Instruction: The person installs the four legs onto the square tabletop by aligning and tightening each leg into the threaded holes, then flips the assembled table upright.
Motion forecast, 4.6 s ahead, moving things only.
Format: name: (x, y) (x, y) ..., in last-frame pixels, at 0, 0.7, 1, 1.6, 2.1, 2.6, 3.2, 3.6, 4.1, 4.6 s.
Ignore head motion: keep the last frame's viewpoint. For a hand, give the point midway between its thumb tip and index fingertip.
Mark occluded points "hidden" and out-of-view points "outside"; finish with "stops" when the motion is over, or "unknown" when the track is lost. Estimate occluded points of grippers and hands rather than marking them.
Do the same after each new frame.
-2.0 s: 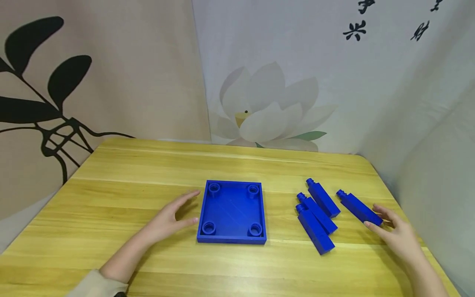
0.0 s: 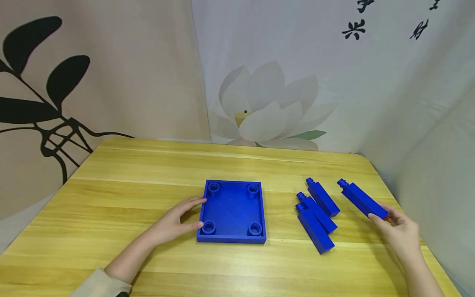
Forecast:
blue square table leg with threaded tip: (364, 200) (349, 192) (337, 187) (308, 177) (287, 169) (268, 167) (251, 162) (240, 161) (231, 160) (227, 163)
right hand: (366, 209) (353, 200) (343, 195) (316, 182) (296, 173) (276, 169) (257, 160) (243, 155) (233, 152) (225, 153)

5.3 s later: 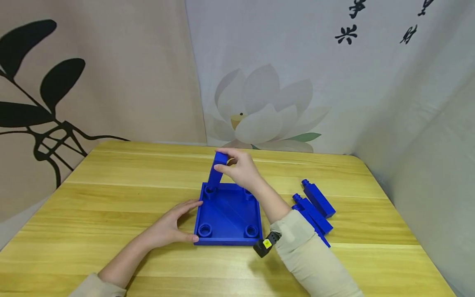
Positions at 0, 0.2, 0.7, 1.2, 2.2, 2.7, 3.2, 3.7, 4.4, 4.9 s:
blue square table leg with threaded tip: (217, 171) (215, 172) (212, 177) stops
right hand: (211, 158) (208, 160) (204, 164) (202, 164) (204, 164) (203, 165) (203, 164) (206, 162) (205, 165) (204, 167)

